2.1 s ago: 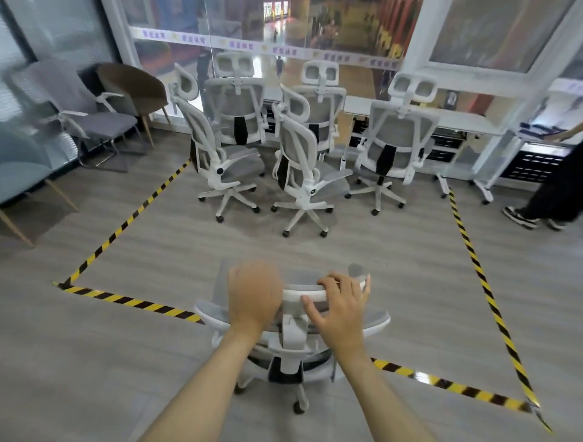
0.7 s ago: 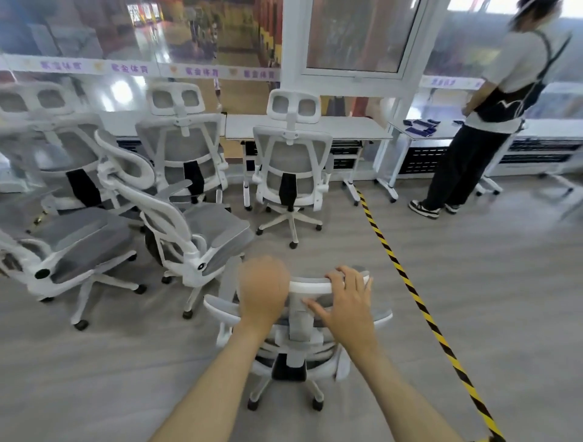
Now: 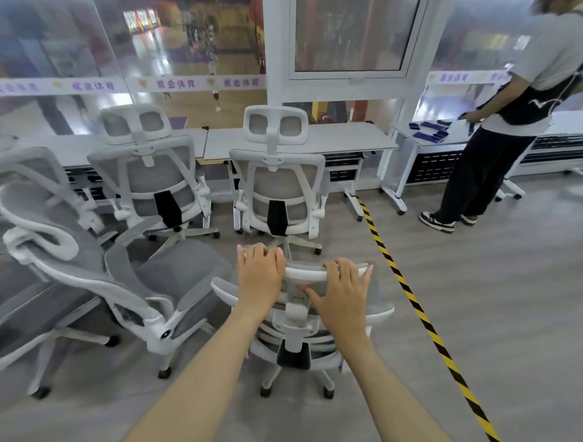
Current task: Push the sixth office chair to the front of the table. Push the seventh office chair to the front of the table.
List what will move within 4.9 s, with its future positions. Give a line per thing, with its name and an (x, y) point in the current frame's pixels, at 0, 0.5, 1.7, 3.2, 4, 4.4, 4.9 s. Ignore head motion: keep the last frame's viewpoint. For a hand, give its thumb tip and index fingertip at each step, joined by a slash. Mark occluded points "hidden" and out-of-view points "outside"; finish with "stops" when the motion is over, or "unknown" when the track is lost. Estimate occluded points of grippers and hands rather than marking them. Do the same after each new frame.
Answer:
white mesh office chair with headrest: (296, 324) (294, 247) (294, 251) (291, 258) stops
left hand: (271, 252)/(273, 266) (282, 196)/(283, 206) (284, 201)/(287, 197) outside outside outside outside
right hand: (304, 287)/(327, 271) (304, 222)/(326, 217) (311, 233)/(321, 208) outside outside outside outside

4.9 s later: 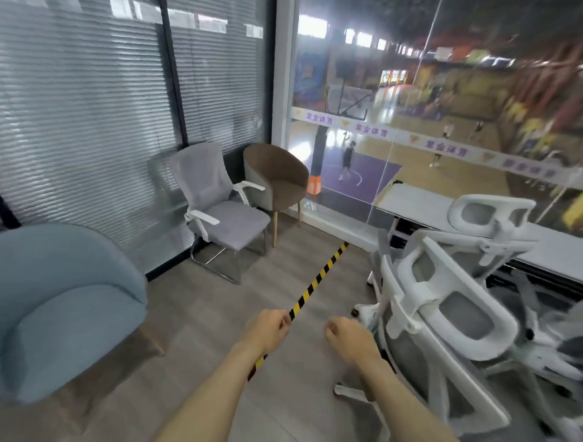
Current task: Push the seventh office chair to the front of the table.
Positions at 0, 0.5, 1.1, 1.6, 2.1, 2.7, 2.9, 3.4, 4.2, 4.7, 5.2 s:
white mesh office chair with headrest: (455, 260) (455, 260) (455, 260) (428, 283) (427, 287) (415, 264) (410, 259) (413, 260) (420, 255) stops
left hand: (285, 323)/(288, 326) (337, 230)/(338, 234) (376, 201)/(378, 205) (450, 196)/(458, 190) (465, 206)/(477, 201) (433, 183)/(445, 182) (426, 177)/(435, 174) (429, 180)/(435, 177) (417, 197)/(426, 190) (422, 212)/(429, 214) (448, 235)/(452, 250)
right hand: (331, 328)/(333, 338) (359, 250)/(359, 256) (404, 221)/(400, 223) (469, 225)/(487, 228) (496, 233)/(516, 226) (453, 214)/(474, 204) (442, 207)/(462, 195) (442, 211)/(461, 196) (442, 211)/(460, 200) (451, 222)/(467, 216) (473, 268)/(477, 278)

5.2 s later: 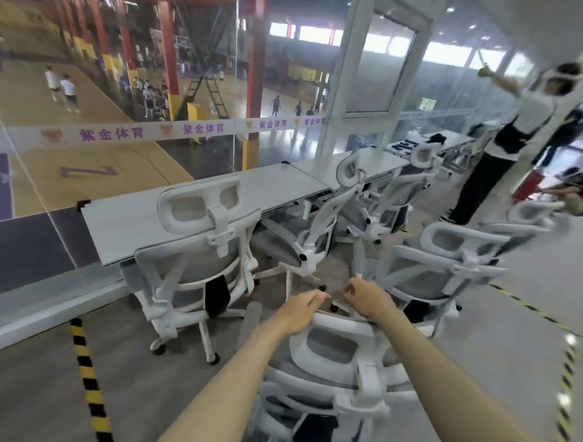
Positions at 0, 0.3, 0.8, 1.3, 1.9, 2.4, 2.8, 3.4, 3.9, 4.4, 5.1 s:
white mesh office chair with headrest: (319, 226) (319, 226) (319, 226) (319, 226) (319, 226) (319, 226) (319, 226) (328, 220) (329, 219) (315, 221) (313, 221)
left hand: (325, 294)/(330, 298) (345, 319)/(340, 314) (389, 311)/(374, 302) (372, 312)/(356, 304) (404, 260)/(396, 249) (405, 223)/(401, 220) (395, 201)/(390, 190) (354, 172)/(341, 166) (342, 152)/(344, 161) (321, 150)/(323, 160) (322, 154)/(324, 161)
right hand: (346, 294)/(349, 297) (359, 318)/(361, 312) (408, 316)/(397, 324) (412, 332)/(395, 332) (398, 253)/(391, 244) (410, 201)/(404, 201) (397, 194)/(394, 193) (363, 178)/(367, 169) (359, 173)/(362, 166) (344, 181)/(350, 164) (345, 184)/(350, 168)

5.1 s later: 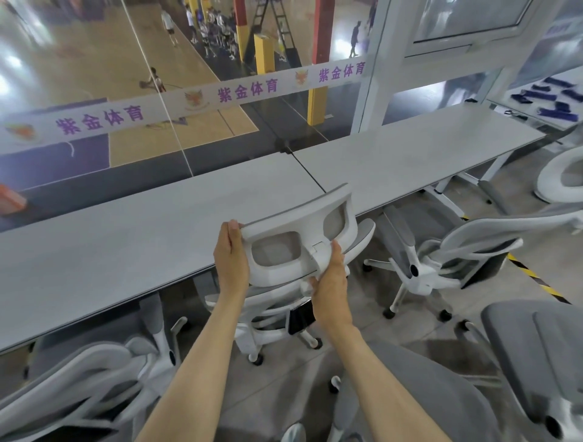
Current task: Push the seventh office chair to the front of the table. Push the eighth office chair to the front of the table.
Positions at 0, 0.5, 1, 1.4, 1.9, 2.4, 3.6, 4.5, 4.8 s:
white mesh office chair with headrest: (282, 296) (288, 291) (351, 270) stops
left hand: (233, 223)/(246, 235) (268, 241)/(248, 220) (403, 349)/(410, 350) outside outside outside outside outside outside
right hand: (314, 278)/(332, 240) (339, 285)/(339, 261) (451, 371)/(437, 364) outside outside outside outside outside outside

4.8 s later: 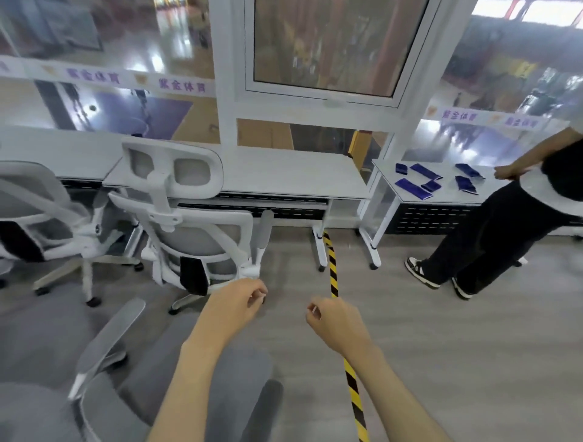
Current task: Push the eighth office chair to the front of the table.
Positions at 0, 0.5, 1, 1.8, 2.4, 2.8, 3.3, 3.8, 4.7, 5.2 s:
white mesh office chair with headrest: (191, 244) (191, 244) (191, 244) (209, 253) (221, 233) (219, 226) (215, 228) (214, 225) (211, 220) (211, 220)
left hand: (259, 300)/(265, 295) (266, 240)/(269, 238) (220, 187)/(221, 185) (183, 165)/(165, 161) (205, 147)/(188, 148) (207, 141)/(191, 142) (203, 143)/(186, 145) (204, 155)/(187, 146) (224, 239)/(230, 234) (145, 301)/(169, 291)
right hand: (310, 309)/(312, 315) (302, 231)/(306, 238) (266, 198)/(262, 201) (238, 198)/(234, 190) (253, 182)/(254, 179) (254, 176)/(255, 176) (252, 176)/(254, 179) (255, 177)/(255, 180) (280, 234)/(275, 236) (226, 306)/(219, 307)

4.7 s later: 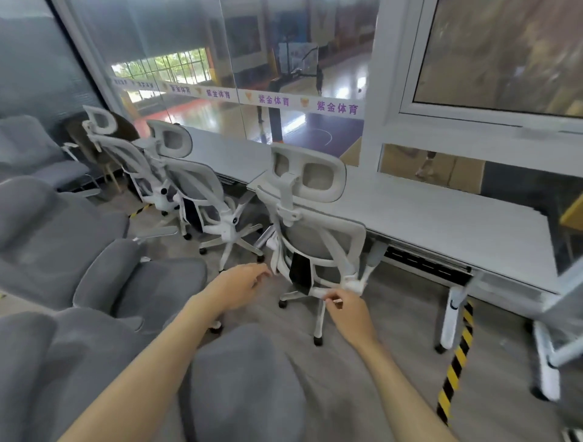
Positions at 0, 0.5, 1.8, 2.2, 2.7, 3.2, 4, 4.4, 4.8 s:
white mesh office chair with headrest: (187, 387) (187, 387) outside (3, 427) (99, 352) (137, 328) (121, 357) (143, 356) (146, 351)
left hand: (256, 283)/(268, 278) (163, 314)/(188, 312) outside outside/(5, 383) (89, 324)/(100, 313) (132, 295)/(133, 288) (119, 332)/(124, 319) (138, 332)/(140, 317) (154, 319)/(150, 307)
right hand: (329, 301)/(322, 301) (220, 358)/(208, 356) outside outside (187, 364)/(180, 371) (223, 337)/(221, 335) (219, 372)/(217, 370) (243, 367)/(242, 363) (248, 354)/(243, 350)

